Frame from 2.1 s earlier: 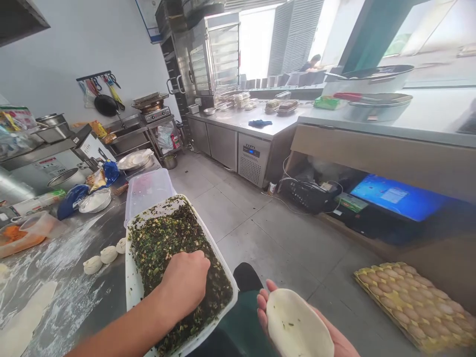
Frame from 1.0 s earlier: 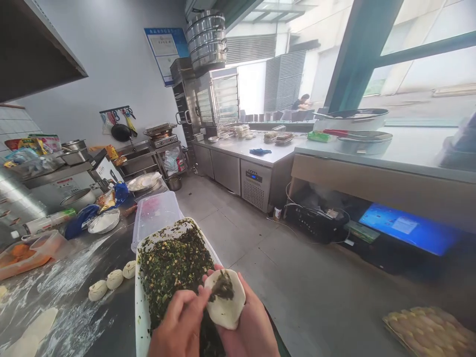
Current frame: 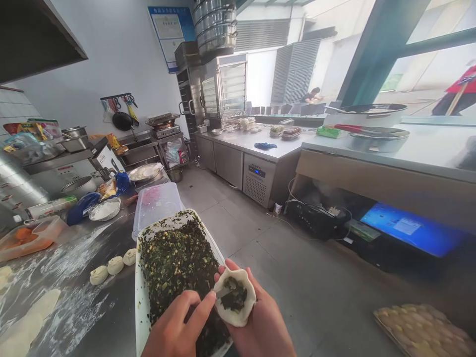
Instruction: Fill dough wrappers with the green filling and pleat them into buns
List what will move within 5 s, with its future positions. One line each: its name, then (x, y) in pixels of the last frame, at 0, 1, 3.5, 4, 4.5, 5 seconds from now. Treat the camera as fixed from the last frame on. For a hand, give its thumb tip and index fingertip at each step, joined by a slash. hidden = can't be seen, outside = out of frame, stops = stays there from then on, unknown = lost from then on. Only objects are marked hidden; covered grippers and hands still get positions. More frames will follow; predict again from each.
flat metal filling spatula: (216, 296) (204, 321) (192, 323) (190, 310) (181, 321) (171, 331)
round dough wrapper: (235, 296) (301, 322) (207, 300) (206, 303) (205, 313) (259, 305)
left hand: (183, 314)/(207, 291) (207, 320)/(215, 325) (176, 315)/(188, 316) (172, 306)/(178, 320) unknown
right hand: (242, 266)/(229, 260) (298, 307)/(292, 288) (217, 267)/(206, 268) (215, 270)/(204, 269) (213, 275)/(201, 276) (255, 287)/(248, 269)

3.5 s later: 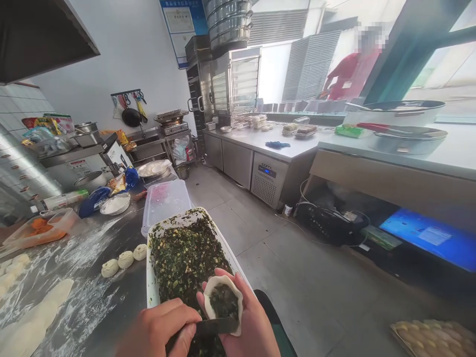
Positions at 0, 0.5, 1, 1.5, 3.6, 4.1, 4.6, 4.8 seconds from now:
flat metal filling spatula: (208, 327) (206, 314) (195, 324) (185, 333) hidden hidden outside outside
round dough wrapper: (223, 304) (222, 307) (221, 318) (282, 315) (212, 338) outside outside outside
left hand: (191, 318)/(203, 319) (187, 308)/(193, 323) unknown
right hand: (234, 270)/(221, 270) (232, 273)/(219, 271) (229, 278)/(216, 278) (278, 295)/(267, 275) (222, 296)/(207, 294) (214, 338)/(197, 339) outside outside

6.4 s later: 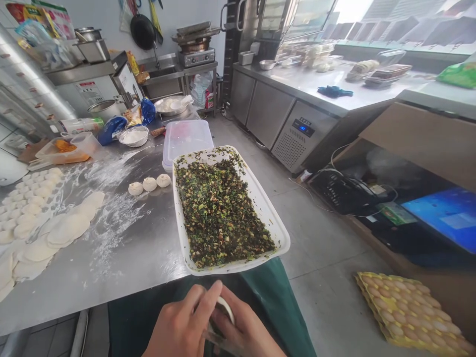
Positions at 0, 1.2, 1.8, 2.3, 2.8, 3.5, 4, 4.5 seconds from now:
flat metal filling spatula: (219, 342) (218, 337) (221, 341) (223, 344) (228, 333) (228, 339) (227, 340) (214, 344)
round dough wrapper: (222, 317) (222, 314) (222, 312) (221, 309) (219, 307) (220, 310) stops
left hand: (204, 314)/(219, 298) (207, 312)/(220, 291) (212, 317)/(223, 295) (207, 311)/(217, 303) (201, 309)/(220, 289) (206, 310)/(219, 299) (205, 308)/(221, 289) (202, 313)/(217, 300)
right hand: (212, 300)/(208, 309) (215, 296)/(212, 307) (214, 317)/(212, 318) (218, 295)/(206, 296) (214, 314)/(206, 303) (219, 274)/(206, 300) (220, 272)/(209, 300) (215, 274)/(203, 300)

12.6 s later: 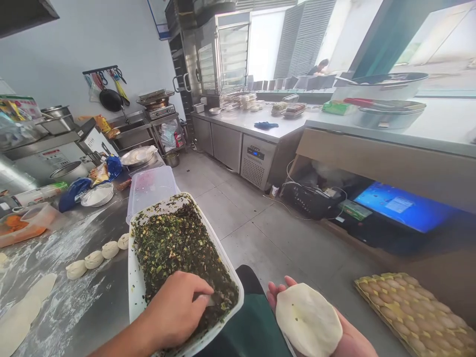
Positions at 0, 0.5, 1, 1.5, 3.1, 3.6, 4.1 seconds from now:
flat metal filling spatula: (207, 299) (179, 273) (183, 272) (187, 272) hidden hidden (178, 267)
round dough wrapper: (308, 319) (246, 272) (216, 277) (238, 279) (216, 274) (215, 282) (233, 275)
left hand: (208, 297)/(216, 303) (183, 271)/(187, 265) unknown
right hand: (302, 301)/(289, 281) (252, 247)/(238, 242) (228, 247)/(214, 247) (246, 252)/(235, 248) (223, 246)/(212, 247) (225, 250)/(212, 251) (234, 257)/(224, 248)

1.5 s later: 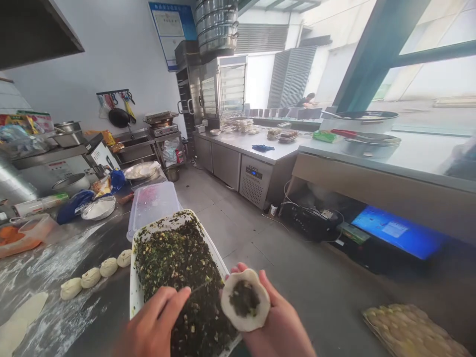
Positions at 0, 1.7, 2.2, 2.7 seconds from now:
flat metal filling spatula: (193, 291) hidden hidden (184, 285)
round dough wrapper: (245, 299) (223, 293) (222, 302) (240, 295)
right hand: (251, 271)/(241, 267) (229, 264)/(220, 264) (231, 269)/(218, 269) (241, 276)/(230, 266)

